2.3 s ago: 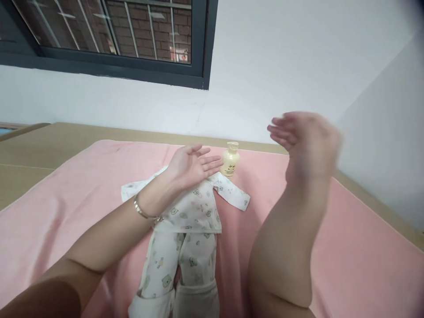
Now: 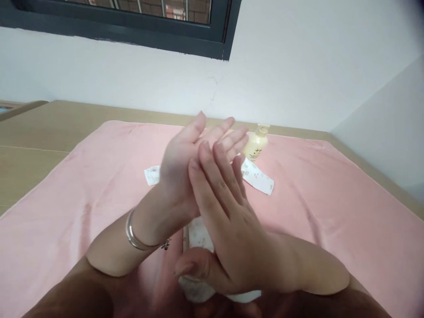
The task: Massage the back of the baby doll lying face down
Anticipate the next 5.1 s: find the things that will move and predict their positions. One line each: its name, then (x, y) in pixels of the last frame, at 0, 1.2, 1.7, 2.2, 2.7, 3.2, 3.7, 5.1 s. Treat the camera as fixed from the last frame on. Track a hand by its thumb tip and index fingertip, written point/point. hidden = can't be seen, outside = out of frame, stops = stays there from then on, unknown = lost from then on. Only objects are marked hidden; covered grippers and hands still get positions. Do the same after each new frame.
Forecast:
baby doll in white patterned pajamas: (199, 231) (199, 231) (199, 231) (199, 231) (223, 214) (219, 204) (219, 204) (219, 196)

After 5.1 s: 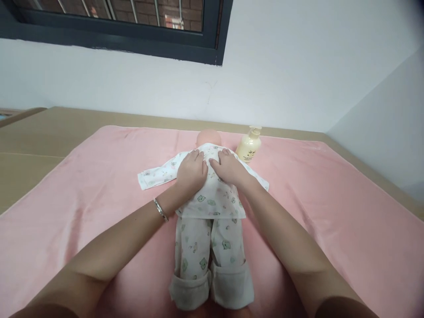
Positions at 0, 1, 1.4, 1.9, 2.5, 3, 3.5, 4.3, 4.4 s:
left hand: (204, 161)/(204, 153) (210, 159)/(208, 161) (203, 159)/(202, 163) (205, 157)/(205, 151) (206, 160)/(204, 156) (209, 162)/(210, 164) (205, 158)/(203, 152) stops
right hand: (211, 158)/(217, 156) (215, 158)/(217, 161) (215, 158)/(218, 162) (215, 162)/(215, 160) (215, 159)/(218, 167) (214, 155)/(216, 157) (211, 160)/(213, 156) (211, 161)/(212, 152) (211, 161)/(212, 152)

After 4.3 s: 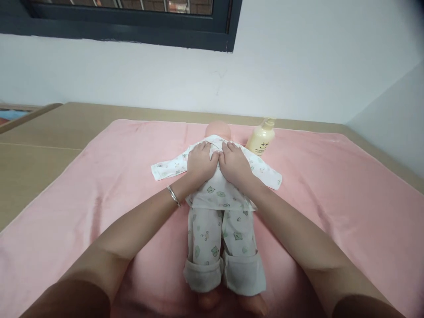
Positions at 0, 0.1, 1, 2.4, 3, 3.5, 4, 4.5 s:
left hand: (215, 152)/(212, 145) (215, 151)/(211, 144) (207, 152)/(210, 141) (220, 146)/(223, 140) (239, 108)/(248, 118) (228, 107)/(238, 109) (197, 103)/(206, 99) (207, 99)/(214, 99)
right hand: (222, 152)/(222, 143) (222, 152)/(223, 143) (217, 155)/(214, 143) (253, 131)/(256, 100) (261, 125)/(256, 118) (262, 120)/(256, 121) (258, 128)/(261, 116) (251, 133)/(263, 112)

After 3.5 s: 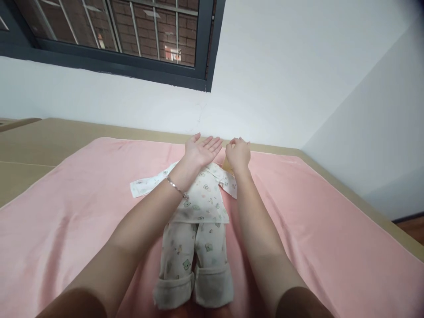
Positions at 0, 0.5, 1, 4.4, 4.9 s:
left hand: (202, 135)/(212, 137) (176, 132)/(185, 129) (180, 132)/(189, 130) (194, 157)/(234, 147) unknown
right hand: (232, 145)/(227, 146) (229, 152)/(231, 142) (224, 155)/(232, 139) (211, 168)/(203, 132) (200, 192)/(192, 136)

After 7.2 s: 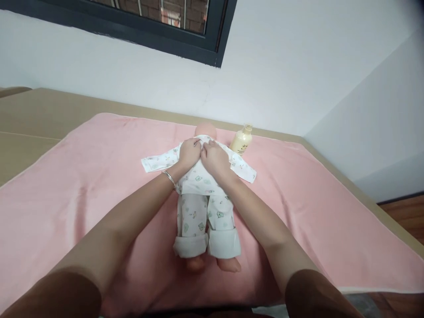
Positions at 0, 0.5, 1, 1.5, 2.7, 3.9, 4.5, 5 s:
left hand: (199, 143)/(204, 142) (197, 145)/(202, 141) (199, 145)/(204, 146) (200, 147)/(200, 141) (205, 142)/(203, 152) (205, 146)/(202, 145) (207, 150)/(206, 144) (207, 152)/(205, 145)

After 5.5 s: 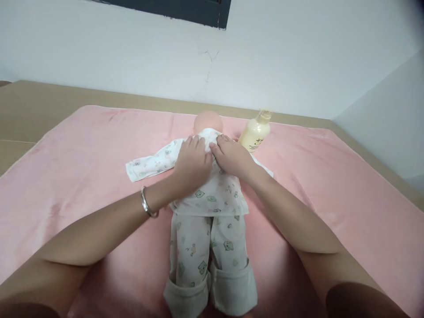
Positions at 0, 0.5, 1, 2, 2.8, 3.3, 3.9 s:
left hand: (208, 153)/(207, 144) (200, 142)/(205, 144) (205, 151)/(204, 143) (201, 143)/(201, 146) (202, 145)/(203, 138) (198, 146)/(202, 135) (198, 147)/(202, 136)
right hand: (212, 142)/(214, 144) (208, 158)/(211, 144) (209, 143)/(216, 137) (210, 149)/(213, 152) (210, 146)/(213, 134) (210, 149)/(206, 133) (211, 148)/(201, 135)

